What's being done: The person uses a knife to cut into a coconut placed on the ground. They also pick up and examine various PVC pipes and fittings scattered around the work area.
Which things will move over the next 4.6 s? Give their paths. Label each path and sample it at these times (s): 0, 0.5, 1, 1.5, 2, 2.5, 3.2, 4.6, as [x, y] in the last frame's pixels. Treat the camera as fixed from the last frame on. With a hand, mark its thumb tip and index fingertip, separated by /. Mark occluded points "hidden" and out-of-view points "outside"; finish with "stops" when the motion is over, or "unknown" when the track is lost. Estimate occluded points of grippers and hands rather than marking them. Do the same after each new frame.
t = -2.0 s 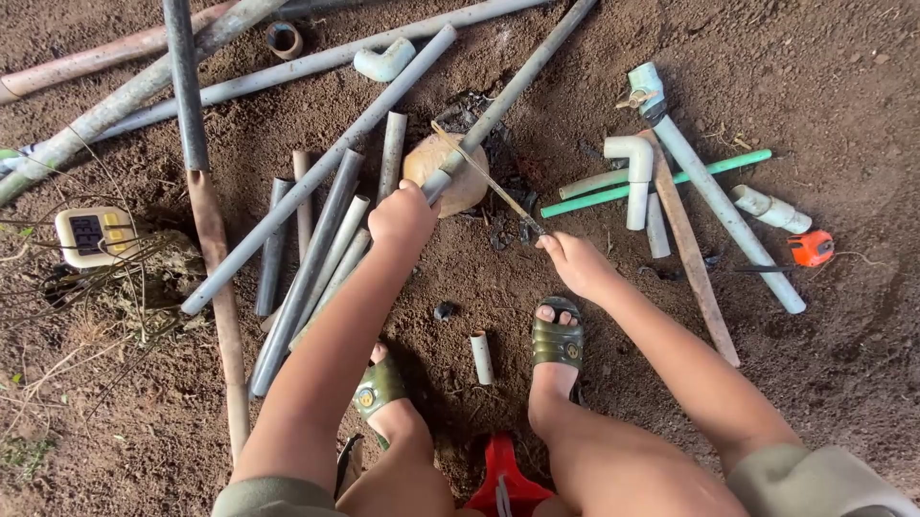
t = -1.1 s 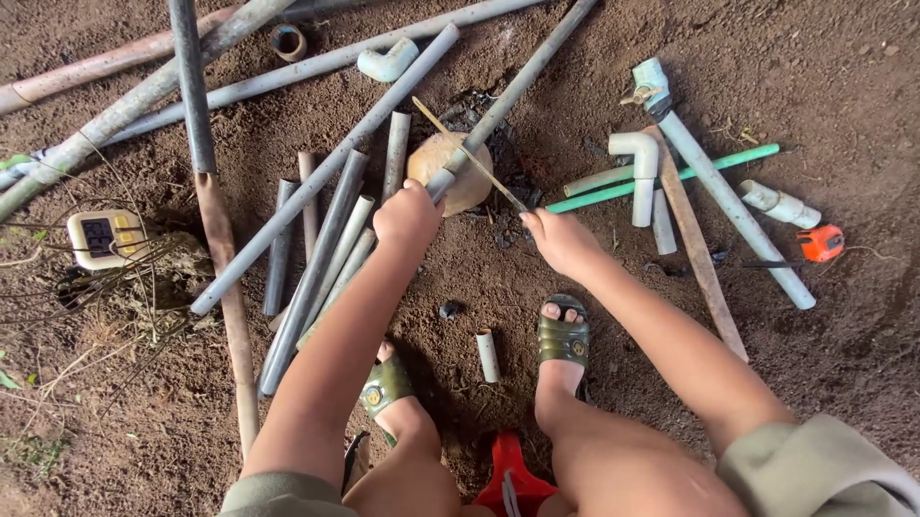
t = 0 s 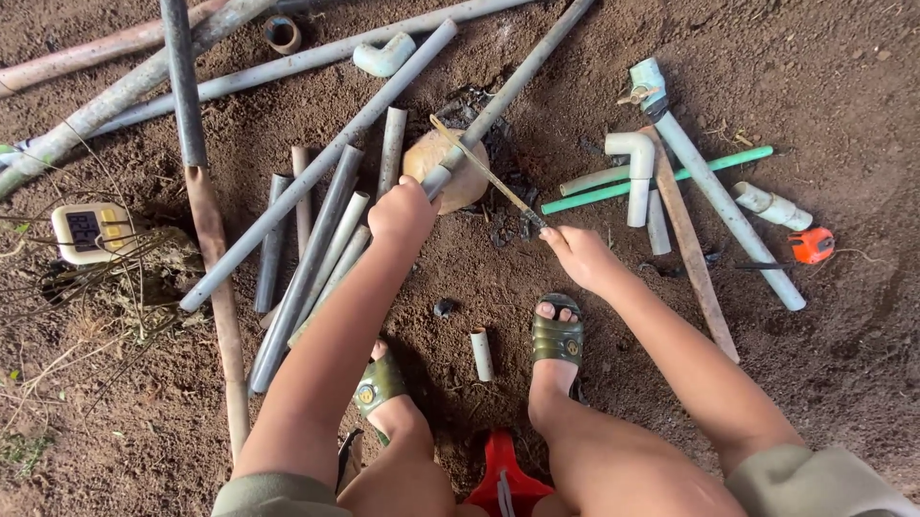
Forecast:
hacksaw blade with dark wrapped handle: [506, 191] [514, 198] [516, 207] [520, 213] [528, 216] [530, 214] [484, 169] [485, 170]
right hand: [545, 233]/[550, 256] [554, 241]/[559, 257] [547, 250]/[560, 250] [551, 261]/[566, 259] [555, 258]/[568, 259] [557, 249]/[565, 250] [521, 209]/[522, 219] [516, 211]/[521, 213]

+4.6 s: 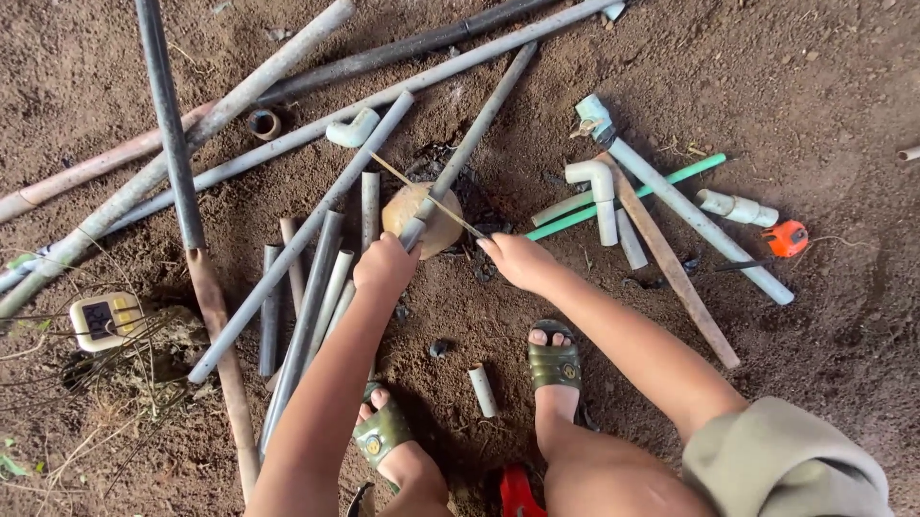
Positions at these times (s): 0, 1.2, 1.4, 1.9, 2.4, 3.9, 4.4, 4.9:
hacksaw blade with dark wrapped handle: [448, 213] [497, 255] [502, 254] [512, 250] [490, 247] [533, 213] [523, 237] [525, 239]
long gray pipe with socket joint: [413, 231] [403, 227] [411, 230] [409, 230] [414, 236] [410, 258] [403, 267] [395, 265]
left hand: [421, 244]/[391, 257] [412, 236]/[390, 248] [419, 243]/[402, 259] [419, 243]/[395, 253] [420, 248]/[391, 255] [426, 275]/[409, 288] [422, 284]/[408, 299] [417, 278]/[402, 289]
right hand: [481, 245]/[491, 246] [527, 287]/[541, 288] [537, 289]/[550, 295] [545, 294]/[552, 307] [515, 274]/[525, 272] [550, 275]/[536, 282] [553, 299]/[542, 303] [558, 299]/[548, 302]

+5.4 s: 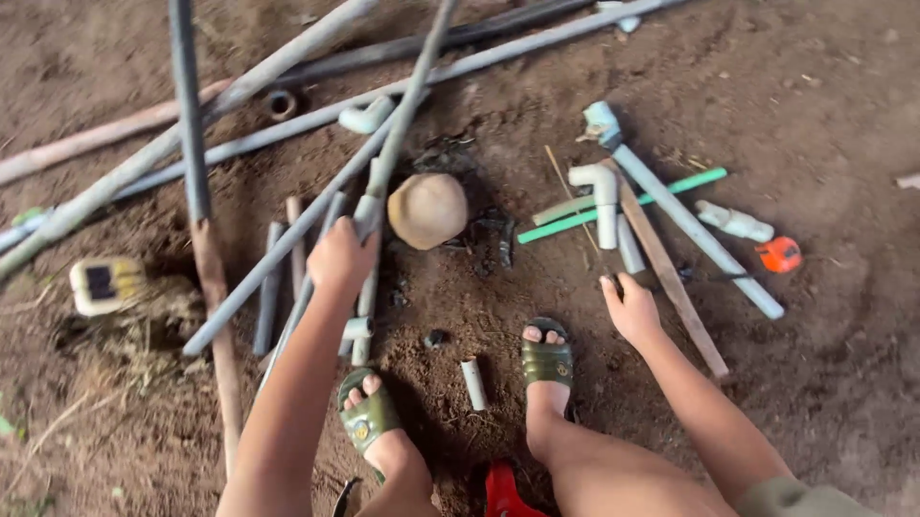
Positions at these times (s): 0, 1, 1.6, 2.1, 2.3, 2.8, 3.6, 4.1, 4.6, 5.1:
hacksaw blade with dark wrapped handle: [585, 227] [655, 244] [655, 222] stops
long gray pipe with socket joint: [369, 213] [363, 232] stops
dark gray medium-length pipe: [299, 309] [304, 279] [299, 291] [308, 266] [316, 260] [366, 293] [351, 316] [343, 333] [318, 331] [350, 293]
white elbow fitting with pipe stub: [604, 191] [604, 191] [604, 191] [593, 181] [576, 193] [544, 217] [554, 239] [548, 242] [530, 243] [532, 225]
left hand: [374, 236]/[351, 238] [340, 249]/[321, 243] [328, 269]/[302, 261] [334, 261]/[310, 241] [343, 245]/[318, 213] [404, 298]/[399, 258] [396, 310]/[397, 266] [399, 322]/[399, 277] [376, 307]/[391, 269] [403, 311]/[357, 231]
right hand: [600, 282]/[613, 284] [689, 297]/[691, 271] [628, 246]/[636, 226] [579, 230]/[607, 204] [567, 230]/[581, 221] [564, 285]/[558, 242] [559, 302]/[565, 270] [553, 302]/[570, 267] [538, 315]/[545, 284] [546, 293]/[545, 263]

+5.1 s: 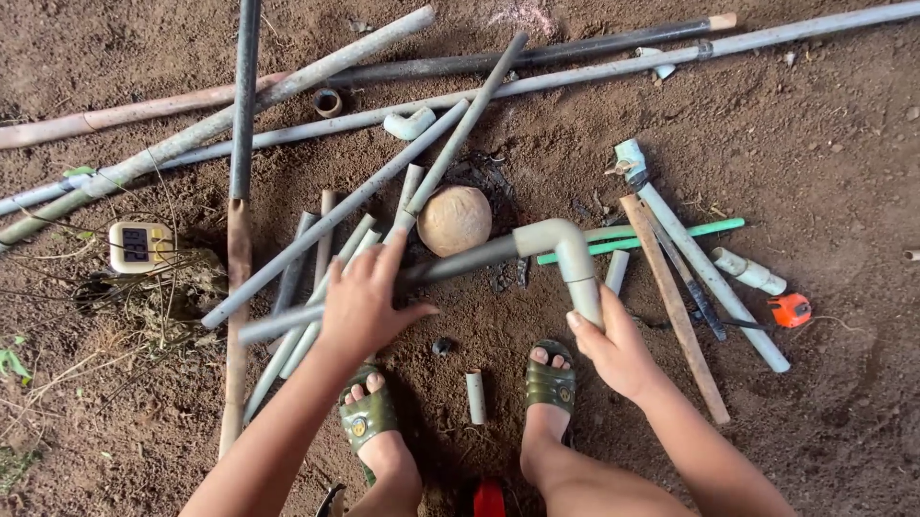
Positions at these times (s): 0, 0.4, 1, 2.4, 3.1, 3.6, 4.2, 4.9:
dark gray medium-length pipe: [382, 287] [374, 308] [382, 331] [380, 280] [327, 278] [401, 310] [381, 319] [377, 314]
white elbow fitting with pipe stub: [568, 247] [562, 257] [579, 264] [335, 133] [367, 100] [530, 203] [494, 189] [483, 179]
short light gray pipe piece: [615, 276] [615, 276] [615, 276] [615, 276] [615, 276] [605, 281] [612, 283] [595, 274]
left hand: [433, 312]/[403, 229] [391, 319]/[367, 306] [402, 347]/[389, 326] [390, 255]/[391, 265] [351, 291]/[338, 305] [414, 327]/[394, 332] [399, 335]/[381, 344] [396, 333]/[376, 340]
right hand: [574, 313]/[575, 285] [566, 314]/[573, 288] [581, 321]/[593, 286] [552, 347]/[545, 333] [614, 319]/[609, 304] [611, 307]/[625, 310] [639, 305]/[641, 297] [647, 310]/[660, 280]

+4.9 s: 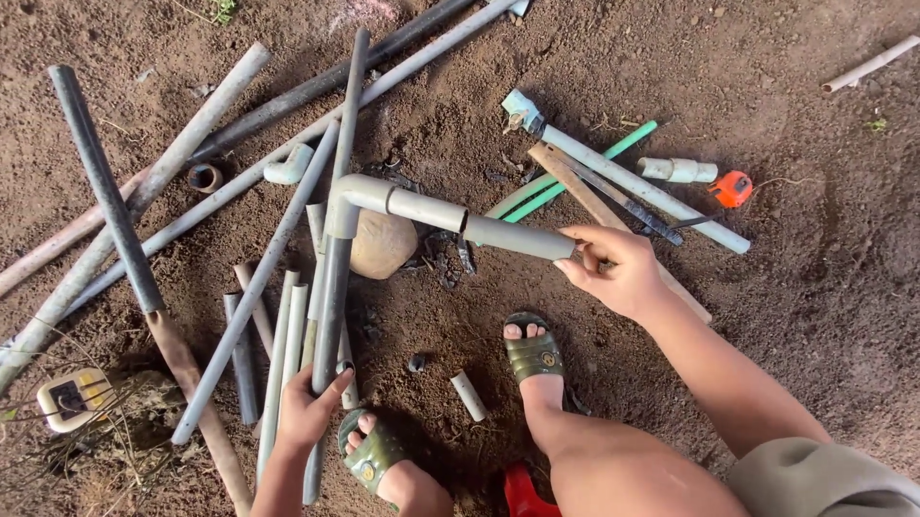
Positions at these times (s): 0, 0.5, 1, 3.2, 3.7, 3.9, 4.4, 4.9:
dark gray medium-length pipe: [325, 366] [325, 366] [325, 368] [296, 334] [324, 338] [319, 339] [334, 338] [356, 354]
white elbow fitting with pipe stub: [372, 194] [376, 198] [375, 199] [290, 167] [324, 164] [317, 165] [343, 165] [382, 179]
short light gray pipe piece: [520, 240] [521, 239] [519, 239] [523, 266] stops
pale blue pipe with valve fitting: [624, 178] [624, 178] [624, 178] [624, 178] [624, 178] [617, 184] [585, 202] [795, 94]
left hand: [351, 376]/[335, 390] [349, 375]/[333, 393] [349, 376]/[330, 396] [328, 338]/[324, 363] [347, 335]/[344, 366] [345, 337]/[339, 366] [358, 343]/[351, 365] [378, 365]/[367, 384]
right hand: [564, 263]/[564, 230] [564, 263]/[563, 232] [562, 266]/[562, 234] [665, 205]/[670, 235] [664, 216]/[663, 181] [654, 217]/[653, 200] [594, 236]/[608, 241] [682, 122]/[664, 111]

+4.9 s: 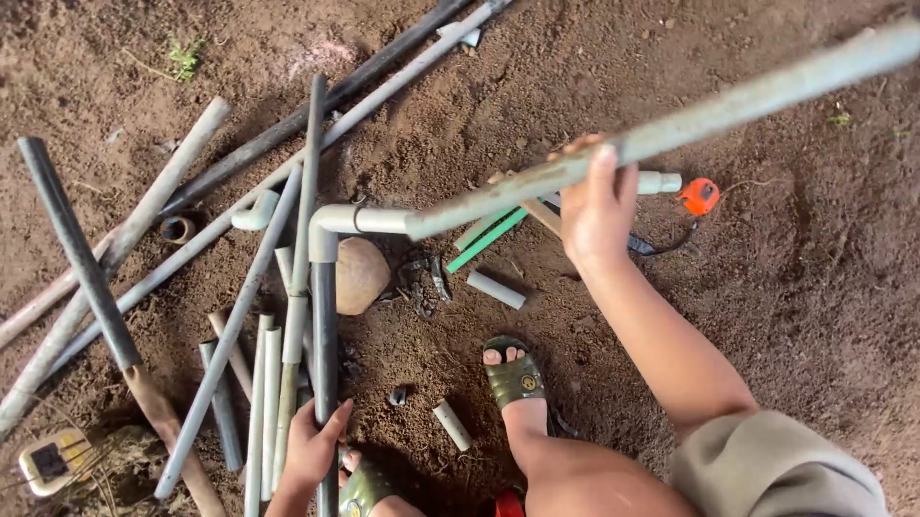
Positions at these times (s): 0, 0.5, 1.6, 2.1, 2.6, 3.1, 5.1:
dark gray medium-length pipe: [326, 395] [318, 397] [310, 396] [293, 400] [297, 399] [279, 398] [144, 449]
white elbow fitting with pipe stub: [342, 218] [321, 217] [313, 202] [289, 213] [306, 215] [269, 216] [3, 316]
pale blue pipe with valve fitting: [707, 118] [666, 155] [636, 178] [718, 106] [723, 118] [626, 111] [513, 315]
left hand: [349, 404]/[340, 424] [344, 406]/[335, 422] [330, 400]/[319, 420] [315, 401]/[301, 429] [318, 405]/[310, 419] [303, 399]/[296, 417] [162, 446]/[164, 453]
right hand: [599, 154]/[585, 143] [587, 171]/[576, 164] [566, 173]/[559, 189] [591, 184]/[599, 183] [596, 190]/[602, 183] [626, 214]/[642, 210] unknown

